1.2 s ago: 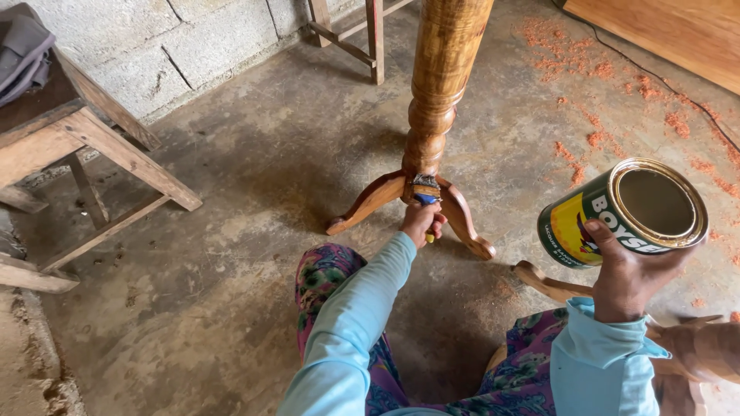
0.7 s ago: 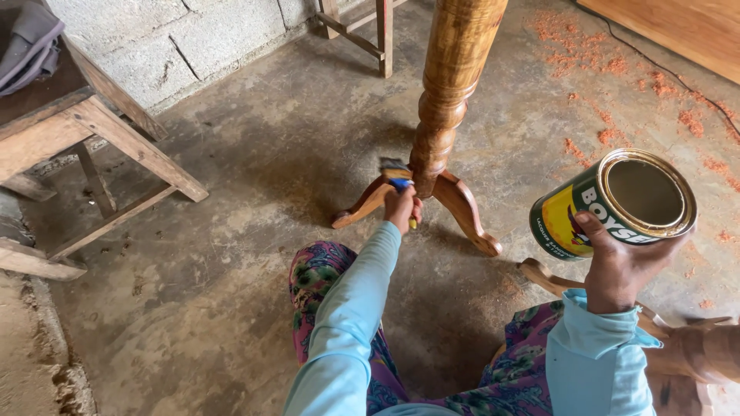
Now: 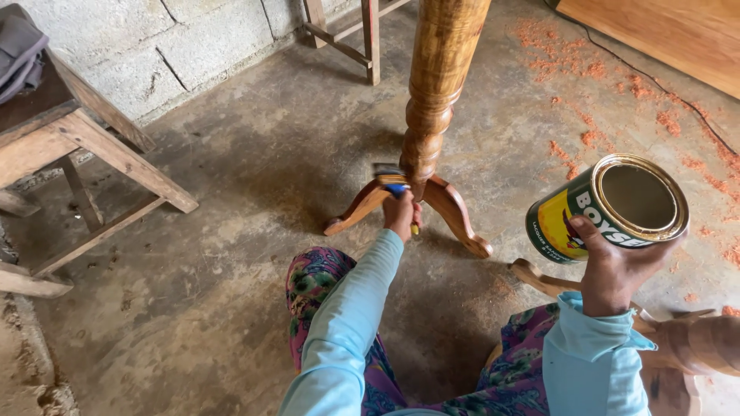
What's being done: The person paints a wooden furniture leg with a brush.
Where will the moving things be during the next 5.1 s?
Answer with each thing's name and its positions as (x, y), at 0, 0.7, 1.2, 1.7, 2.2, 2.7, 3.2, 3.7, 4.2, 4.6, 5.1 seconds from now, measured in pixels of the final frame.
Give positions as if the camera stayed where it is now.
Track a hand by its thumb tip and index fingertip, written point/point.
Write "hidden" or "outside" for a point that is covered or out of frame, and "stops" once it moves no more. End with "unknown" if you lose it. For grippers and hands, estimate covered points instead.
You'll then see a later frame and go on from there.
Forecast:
paintbrush with blue and yellow handle: (397, 190) (411, 192) (421, 195) (392, 186) (451, 196) (378, 182) (453, 198) (422, 187) (405, 163) (421, 187) (416, 191)
left hand: (411, 189)/(412, 195) (428, 199)/(426, 202) (434, 200)/(431, 205) (411, 190)/(411, 195) (455, 204)/(455, 210) (398, 183)/(400, 189) (455, 207)/(457, 215) (433, 192)/(435, 200) (417, 171)/(424, 176) (428, 192)/(435, 202) (426, 192)/(430, 203)
right hand: (575, 221)/(657, 200) (579, 220)/(661, 200) (577, 222)/(658, 205) (578, 224)/(660, 206) (578, 225)/(658, 208) (581, 225)/(659, 211) (585, 231)/(659, 213) (590, 232)/(668, 215) stops

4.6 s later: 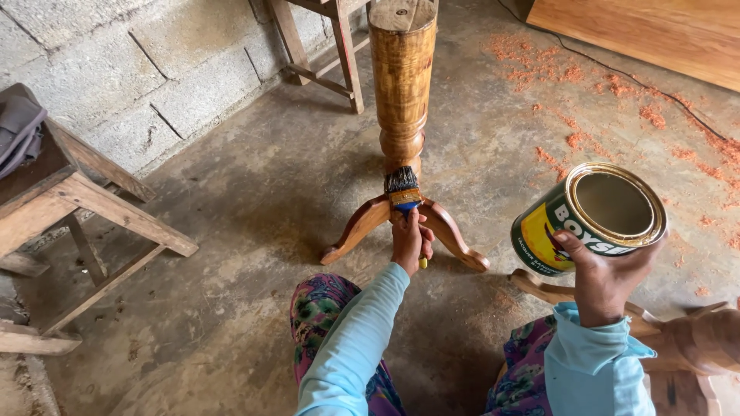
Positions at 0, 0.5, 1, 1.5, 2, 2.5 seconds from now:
paintbrush with blue and yellow handle: (406, 205) (402, 209) (413, 230) (413, 200) (411, 224) (409, 196)
left hand: (413, 208)/(421, 218) (411, 209)/(417, 219) (415, 223)/(425, 238) (419, 205)/(430, 216) (418, 223)/(428, 234) (415, 201)/(426, 211)
right hand: (559, 236)/(634, 208) (561, 235)/(637, 208) (559, 235)/(637, 208) (559, 234)/(635, 208) (562, 238)/(643, 208) (542, 242)/(626, 202)

